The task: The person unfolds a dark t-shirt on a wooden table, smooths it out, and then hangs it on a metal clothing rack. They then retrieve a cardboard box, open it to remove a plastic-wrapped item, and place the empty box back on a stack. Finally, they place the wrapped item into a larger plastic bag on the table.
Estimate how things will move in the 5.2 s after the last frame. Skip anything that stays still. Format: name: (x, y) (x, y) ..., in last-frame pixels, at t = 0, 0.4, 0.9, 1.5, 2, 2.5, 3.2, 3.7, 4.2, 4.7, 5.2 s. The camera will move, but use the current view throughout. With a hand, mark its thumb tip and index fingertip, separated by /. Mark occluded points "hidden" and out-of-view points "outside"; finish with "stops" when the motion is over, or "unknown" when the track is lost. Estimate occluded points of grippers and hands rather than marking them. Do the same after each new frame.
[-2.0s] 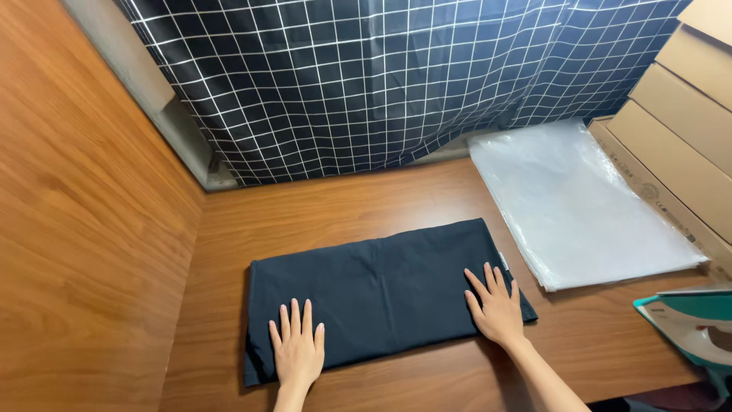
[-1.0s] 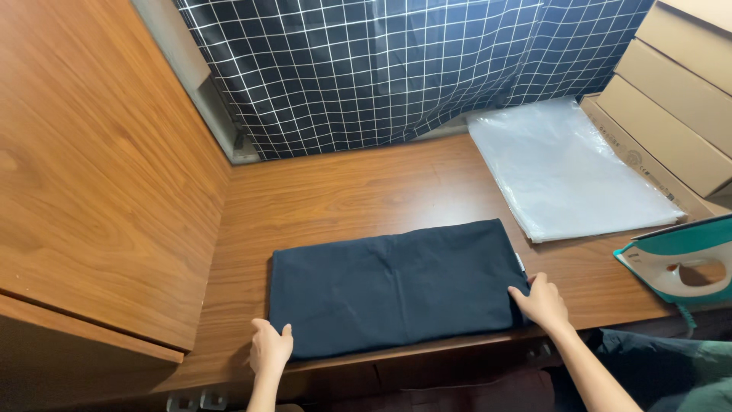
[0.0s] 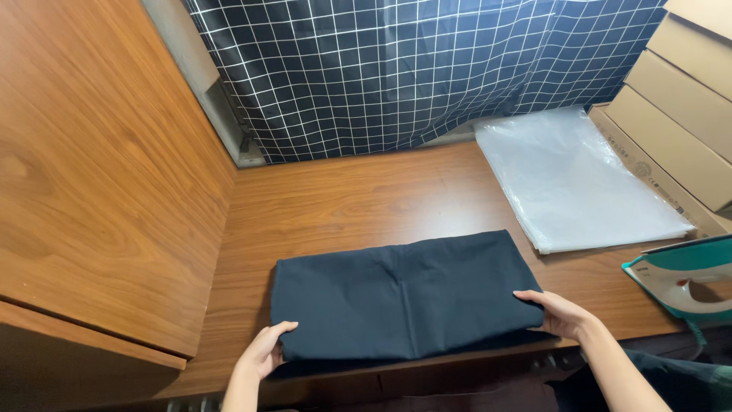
dark printed t-shirt: (404, 300) (410, 305) (400, 252) (382, 217) (386, 229) (395, 271) (405, 307) (405, 306) (405, 294) (391, 241) (387, 230)
left hand: (297, 325)/(299, 325) (284, 299)/(293, 292) (276, 218)/(298, 212) (292, 193)/(308, 194) (355, 237)/(346, 214) (359, 277)/(350, 251) (363, 332)/(355, 306) (295, 311)/(283, 307) (308, 291)/(311, 297) (292, 203)/(307, 194) (360, 236)/(352, 218)
right hand: (514, 294)/(509, 298) (527, 272)/(519, 273) (495, 181)/(477, 176) (464, 167)/(447, 169) (421, 221)/(421, 201) (433, 258)/(432, 235) (459, 308)/(455, 291) (498, 276)/(510, 276) (487, 265)/(487, 282) (483, 172)/(467, 166) (430, 206)/(424, 195)

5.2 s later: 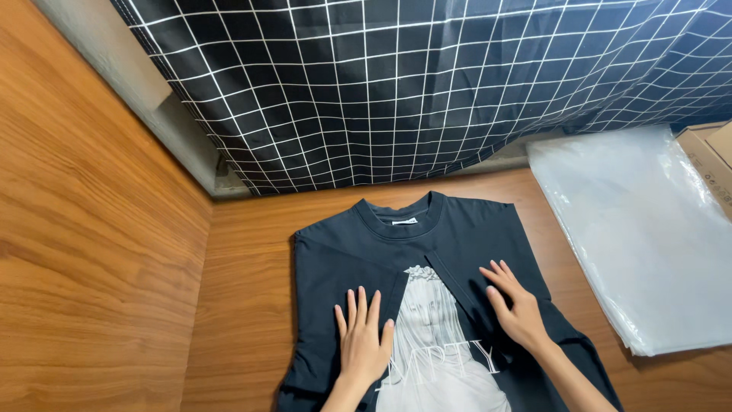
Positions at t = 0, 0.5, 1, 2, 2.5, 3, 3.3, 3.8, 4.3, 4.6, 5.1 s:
dark printed t-shirt: (429, 320) (435, 330) (436, 336) (429, 332) (431, 331) (431, 328) (436, 331) (424, 326) stops
left hand: (390, 322)/(377, 292) (404, 331)/(390, 296) (383, 335)/(396, 299) (214, 343)/(209, 314) (385, 312)/(382, 287) (421, 307)/(413, 280) (421, 308)/(414, 281) (423, 307)/(414, 280) (422, 308)/(413, 281) (420, 308)/(412, 281) (415, 275)/(405, 249)
right hand: (491, 290)/(480, 270) (485, 310)/(484, 279) (490, 313)/(490, 282) (487, 312)/(488, 281) (475, 315)/(455, 289) (478, 311)/(461, 279) (534, 300)/(517, 243) (661, 283)/(655, 248) (659, 279)/(666, 252) (513, 295)/(506, 269) (435, 272)/(444, 242)

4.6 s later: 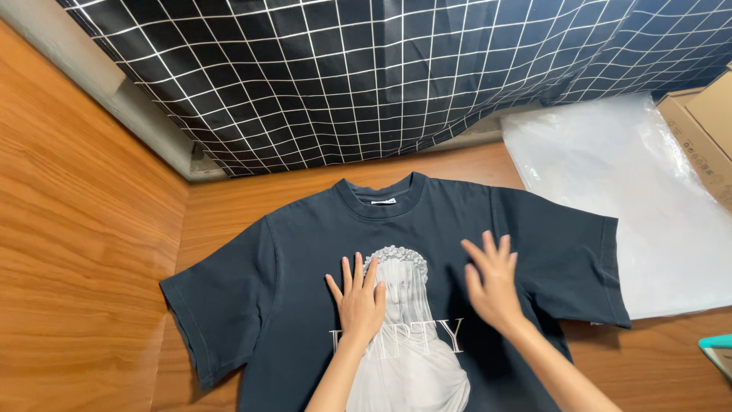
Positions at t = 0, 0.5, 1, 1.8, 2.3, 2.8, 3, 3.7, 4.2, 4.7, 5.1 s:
dark printed t-shirt: (400, 303) (400, 303) (400, 303) (399, 290) (396, 286) (396, 320) (396, 335) (402, 362) outside outside outside
left hand: (381, 283)/(375, 258) (379, 252)/(370, 227) (361, 214)/(339, 195) (341, 198)/(325, 198) (317, 203)/(310, 210) (320, 223)/(285, 270) (325, 254)/(289, 300) (280, 340)/(269, 347) outside outside outside
right hand: (471, 268)/(464, 243) (398, 249)/(409, 219) (408, 208)/(425, 182) (442, 186)/(450, 188) (467, 200)/(475, 182) (522, 237)/(517, 228) (527, 278)/(517, 257) (532, 318)/(535, 353) outside outside unknown

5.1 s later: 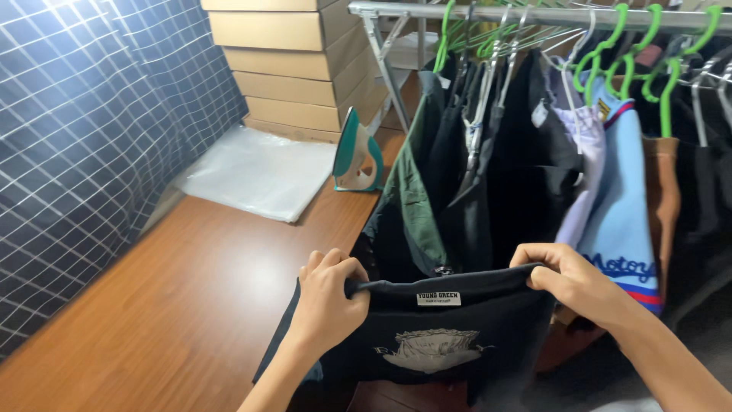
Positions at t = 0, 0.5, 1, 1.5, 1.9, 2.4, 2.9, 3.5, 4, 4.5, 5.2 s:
dark printed t-shirt: (432, 343) (554, 352) (639, 355) (651, 349) (670, 346) (641, 343) (648, 314) (669, 295) (701, 334) (700, 334) (637, 338)
left hand: (354, 291)/(365, 287) (450, 259)/(453, 245) (539, 256)/(561, 253) (562, 270)/(575, 282) (589, 248)/(579, 265) (576, 222)/(585, 224) (593, 232)/(617, 215) (617, 222)/(649, 212) (658, 230)/(680, 211) (668, 212)/(689, 191) (620, 185)/(609, 204)
right hand: (531, 281)/(523, 290) (682, 324)/(670, 328) outside outside outside outside outside/(726, 318) outside outside outside outside

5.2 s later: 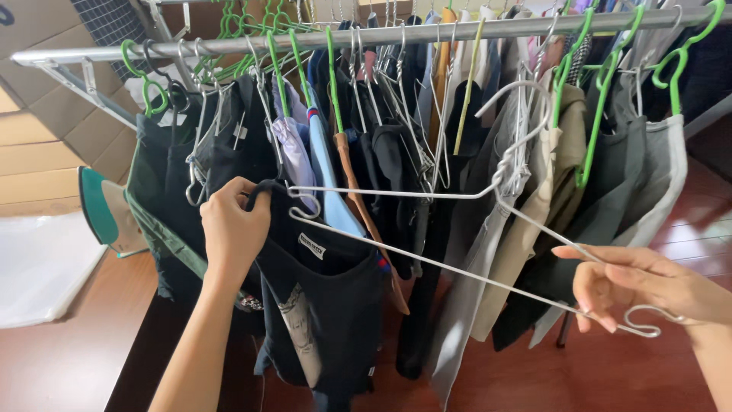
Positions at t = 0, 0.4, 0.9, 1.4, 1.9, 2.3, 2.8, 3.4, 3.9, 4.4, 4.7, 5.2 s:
dark printed t-shirt: (320, 309) (285, 329) (288, 334) (295, 313) (293, 298) (291, 311) (302, 332) (374, 338) (370, 337) (376, 348) (434, 365) (541, 390)
silver wire hanger: (486, 229) (420, 248) (332, 270) (325, 251) (340, 237) (309, 218) (272, 251) (390, 255) (386, 247) (421, 270) (466, 282) (524, 283)
left hand: (266, 188)/(265, 206) (237, 211)/(239, 229) (278, 237)/(281, 238) (308, 234)/(308, 216) (280, 222)/(270, 220) (250, 214)/(247, 211) (214, 263)/(206, 253) (322, 262)/(303, 259) (266, 275)/(248, 280) (262, 282)/(254, 278) (291, 278)/(273, 280) (438, 248)/(438, 243)
right hand: (609, 273)/(557, 252) (535, 270)/(488, 258) (421, 303)/(390, 285) (414, 301)/(385, 286) (473, 226)/(425, 253) (405, 286)/(384, 278) (460, 267)/(454, 270) (438, 261)/(429, 225) (490, 246)/(490, 243) (489, 298)/(467, 287) (548, 344)/(544, 348) (576, 348)/(592, 358)

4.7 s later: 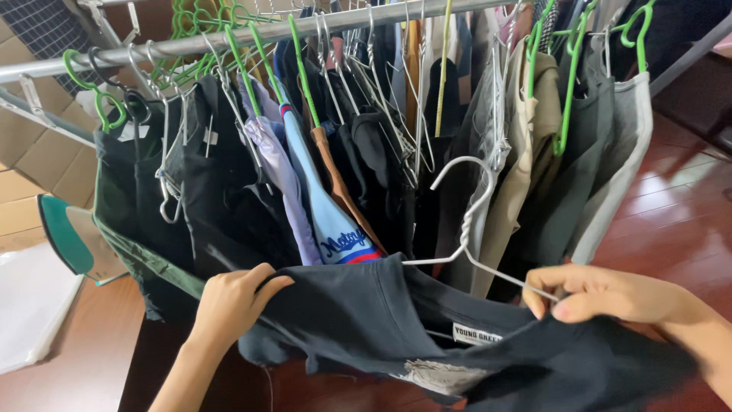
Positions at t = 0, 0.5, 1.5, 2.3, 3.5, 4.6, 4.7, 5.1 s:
dark printed t-shirt: (440, 349) (546, 358) (545, 313) (499, 286) (487, 227) (500, 167) (501, 170) (500, 158)
silver wire hanger: (463, 263) (520, 257) (511, 211) (499, 188) (479, 91) (479, 55) (480, 58) (487, 60)
black garment on yellow hanger: (435, 195) (435, 195) (435, 195) (435, 195) (432, 207) (454, 188) (454, 185) (463, 183)
left hand: (286, 281)/(266, 285) (431, 232)/(429, 227) (468, 205)/(499, 178) (456, 155)/(485, 162) (440, 207)/(434, 211) (463, 202)/(460, 204) (463, 187)/(464, 187) (485, 179)/(483, 158)
right hand: (549, 313)/(544, 317) (575, 313)/(590, 320) (535, 257)/(545, 266) (501, 231)/(510, 245) (506, 136)/(489, 143) (491, 85)/(475, 93) (492, 88)/(476, 93) (484, 135)/(493, 98)

